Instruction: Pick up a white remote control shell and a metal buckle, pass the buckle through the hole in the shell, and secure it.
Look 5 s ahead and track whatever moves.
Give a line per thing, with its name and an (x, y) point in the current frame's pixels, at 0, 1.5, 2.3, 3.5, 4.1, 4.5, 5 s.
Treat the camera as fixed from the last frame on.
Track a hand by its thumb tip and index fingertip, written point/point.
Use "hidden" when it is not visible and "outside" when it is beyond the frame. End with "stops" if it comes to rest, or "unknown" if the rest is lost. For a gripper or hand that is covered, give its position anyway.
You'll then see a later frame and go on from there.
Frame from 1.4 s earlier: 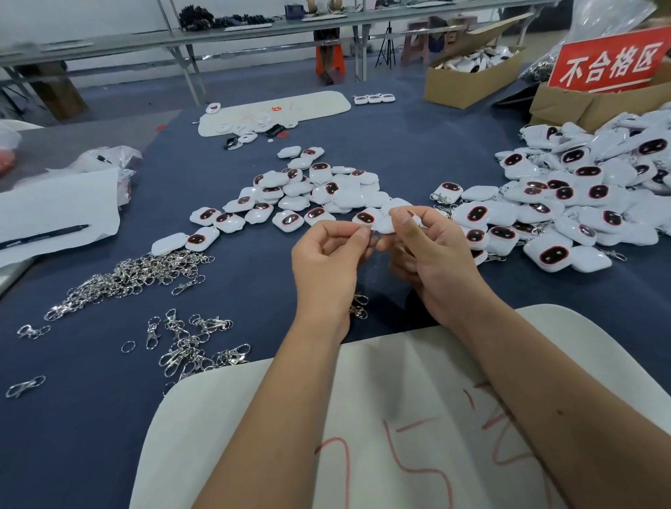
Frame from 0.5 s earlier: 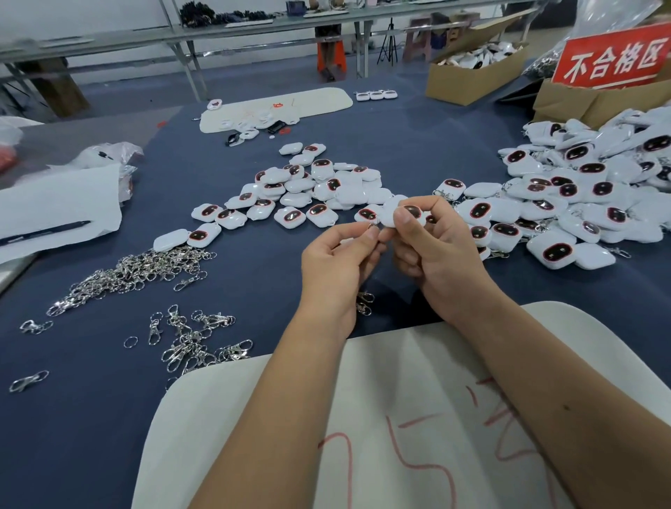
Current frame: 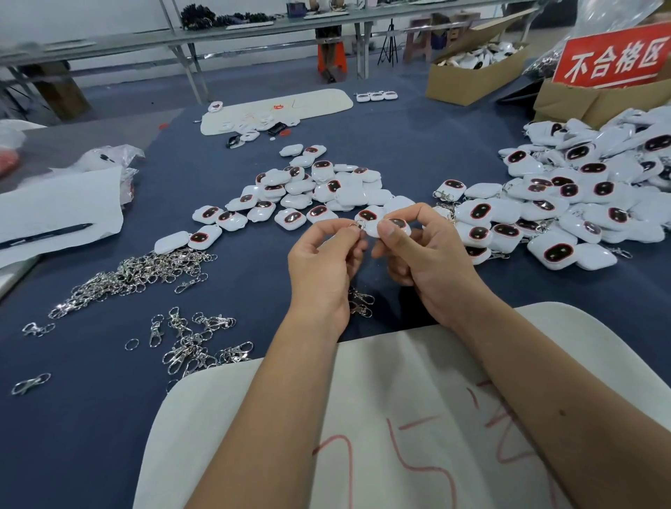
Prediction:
white remote shell: (390, 227) (385, 224) (394, 219) hidden hidden (436, 215) (436, 215)
white remote shell: hidden hidden hidden (353, 251) (415, 240) (399, 253) (413, 239)
metal buckle: (362, 298) (362, 298) (362, 298) (362, 298) (367, 279) (370, 266) (375, 251)
left hand: (358, 234)/(358, 229) (364, 228)/(362, 221) (369, 235)/(370, 231) (358, 257)/(350, 240) (379, 298)/(363, 290) (373, 256)/(362, 254) (366, 257)/(362, 248)
right hand: (384, 220)/(388, 223) (389, 221)/(388, 220) (403, 209)/(400, 214) (413, 223)/(411, 210) (413, 215)/(413, 227) (375, 230)/(368, 237) (384, 234)/(385, 240)

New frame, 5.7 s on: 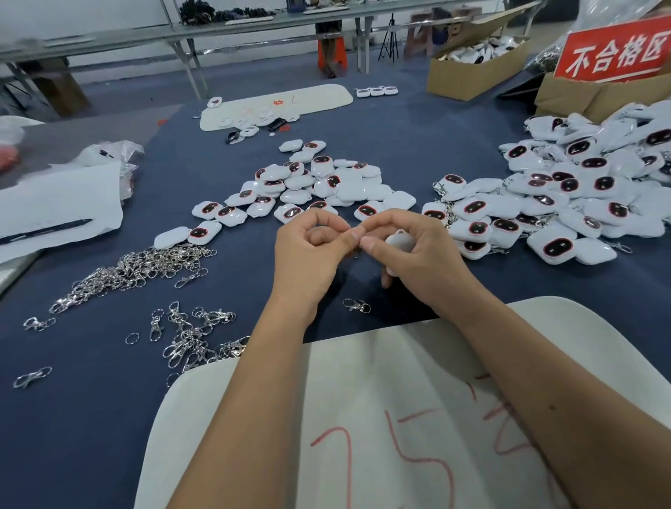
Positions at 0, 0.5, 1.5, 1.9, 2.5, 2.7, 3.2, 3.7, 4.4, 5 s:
white remote shell: (399, 244) (401, 243) (408, 237) (410, 240) (412, 241) (411, 241) (407, 238) (413, 237) (401, 219) (404, 228)
metal buckle: (367, 250) (362, 254) (367, 236) (375, 242) (378, 238) (373, 238) (368, 247) (371, 245) (369, 246) (380, 258)
left hand: (360, 235)/(347, 236) (360, 237)/(349, 244) (363, 236)/(365, 239) (360, 230)/(371, 230) (363, 229)/(372, 229) (359, 226)/(370, 229) (356, 231)/(366, 238) (361, 232)/(368, 240) (353, 239)/(365, 250) (364, 245)/(375, 255)
right hand: (366, 240)/(363, 237) (367, 239)/(361, 240) (376, 230)/(369, 228) (379, 226)/(376, 233) (381, 224)/(378, 230) (380, 227)/(376, 234) (380, 234)/(372, 234) (378, 236)/(372, 237) (396, 215)/(392, 217) (405, 215)/(392, 221)

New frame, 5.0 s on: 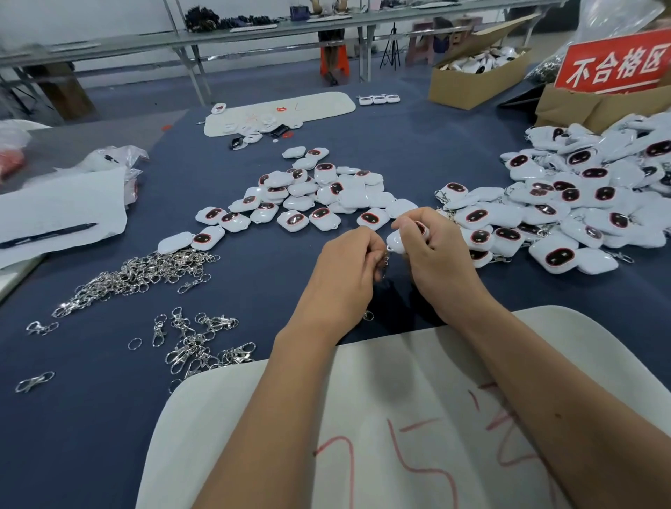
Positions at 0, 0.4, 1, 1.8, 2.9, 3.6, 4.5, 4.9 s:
white remote shell: (407, 236) (405, 239) (414, 234) (396, 231) (398, 233) (394, 223) (393, 232) (401, 220)
metal buckle: (383, 265) (382, 269) (398, 251) (376, 259) hidden hidden (357, 254) (377, 233)
left hand: (367, 252)/(378, 262) (361, 257)/(376, 267) (384, 246)/(396, 239) (365, 256)/(376, 257) (363, 256)/(377, 257) (364, 242)/(363, 235) (368, 254)/(372, 255) (372, 236)/(379, 240)
right hand: (408, 224)/(395, 229) (405, 224)/(397, 235) (417, 226)/(407, 228) (385, 234)/(383, 229) (390, 226)/(389, 229) (391, 221)/(386, 219) (382, 225)/(384, 233) (400, 212)/(392, 214)

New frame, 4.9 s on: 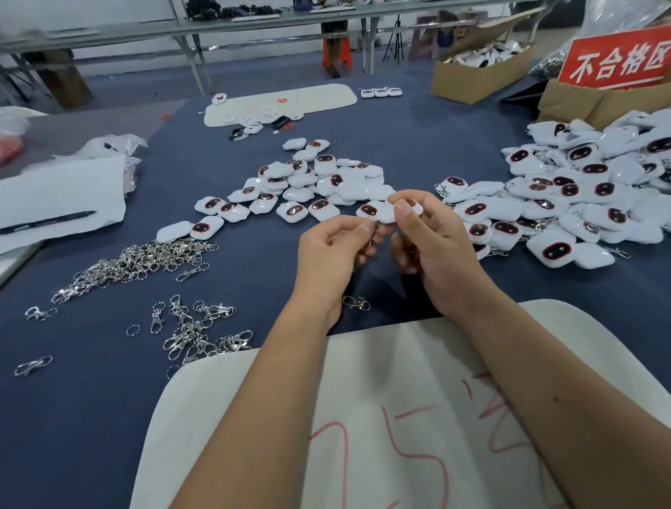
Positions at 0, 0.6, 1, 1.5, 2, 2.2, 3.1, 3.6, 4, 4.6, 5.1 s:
white remote shell: (399, 211) (386, 221) (417, 203) (455, 181) stops
white remote shell: (399, 199) (399, 199) (399, 199) (399, 199) (369, 225) (377, 249) (413, 233) (419, 228) (406, 239) (412, 232) (409, 234)
metal buckle: (356, 302) (356, 302) (356, 302) (356, 302) (356, 302) (356, 302) (369, 258) (377, 233) (365, 242) (372, 238) (372, 243)
left hand: (371, 228)/(377, 232) (355, 242)/(364, 251) (355, 238)/(343, 222) (351, 247)/(351, 234) (330, 247)/(342, 233) (314, 231)/(322, 227) (369, 249)/(377, 240) (367, 245)/(363, 237) (361, 241)/(353, 232) (363, 235)/(371, 236) (358, 236)/(369, 241)
right hand: (399, 203)/(391, 206) (376, 224)/(378, 217) (439, 204)/(495, 173) (363, 233)/(381, 192) (370, 226)/(374, 239) (362, 256)/(361, 264) (377, 223)/(374, 237) (386, 217)/(384, 232) (372, 236)/(366, 230) (378, 231)/(375, 233) (376, 234)/(375, 236)

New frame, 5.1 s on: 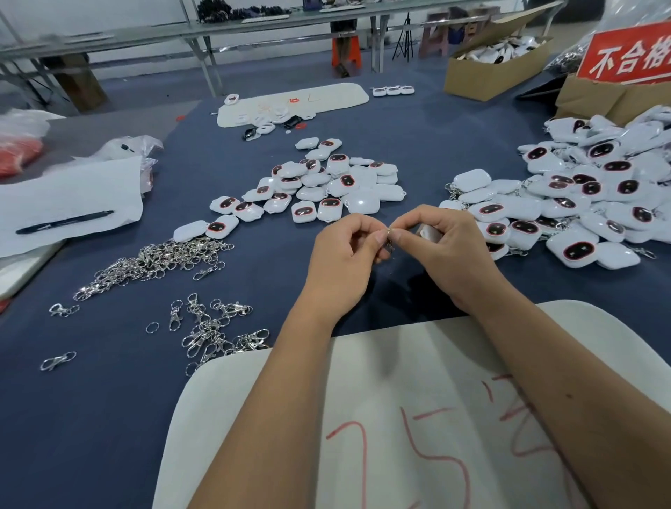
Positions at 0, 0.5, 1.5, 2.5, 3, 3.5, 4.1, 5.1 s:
white remote shell: (427, 233) (436, 227) (430, 231) (423, 218) (425, 230) stops
metal buckle: (389, 242) (391, 237) (391, 230) (400, 252) (404, 251) (405, 253) (408, 234) (397, 258)
left hand: (374, 235)/(385, 240) (378, 223)/(387, 233) (379, 229)/(387, 236) (391, 247)/(397, 253) (391, 252)/(398, 258) (389, 253)/(397, 258) (399, 241)/(409, 233) (391, 240)/(405, 242)
right hand: (392, 233)/(391, 235) (398, 224)/(396, 225) (400, 224)/(395, 223) (423, 210)/(412, 216) (416, 217)/(416, 236) (414, 221)/(416, 240) (424, 212)/(423, 231) (411, 199)/(411, 232)

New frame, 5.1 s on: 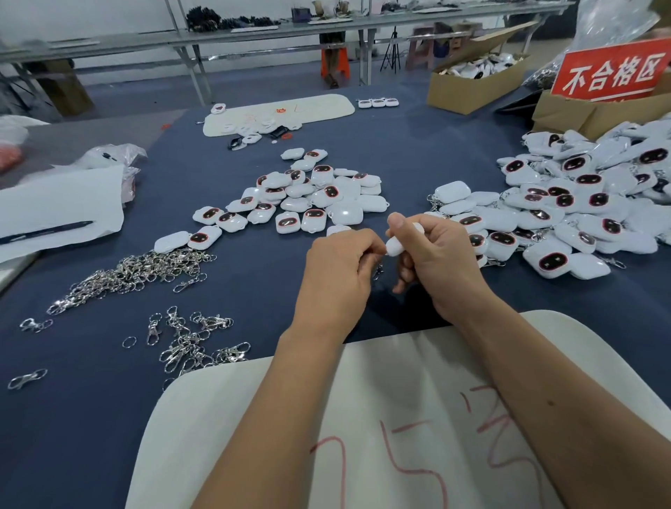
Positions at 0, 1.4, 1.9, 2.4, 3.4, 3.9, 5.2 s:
white remote shell: (404, 239) (398, 218) (390, 230) (391, 225) (396, 229) (444, 193) (444, 193)
metal buckle: (377, 270) (365, 232) (360, 243) (351, 240) (358, 248) hidden hidden
white remote shell: (339, 230) hidden hidden hidden hidden (358, 250) (375, 247)
left hand: (372, 252)/(386, 254) (374, 241)/(370, 234) (356, 248)/(366, 247) (359, 242)/(361, 233) (362, 251)/(374, 247) (344, 260)/(348, 259) (274, 251)/(283, 243)
right hand: (391, 211)/(392, 244) (391, 224)/(380, 212) (381, 237)/(375, 227) (380, 232)/(377, 219) (385, 225)/(382, 225) (379, 231)/(386, 210) (310, 284)/(319, 285)

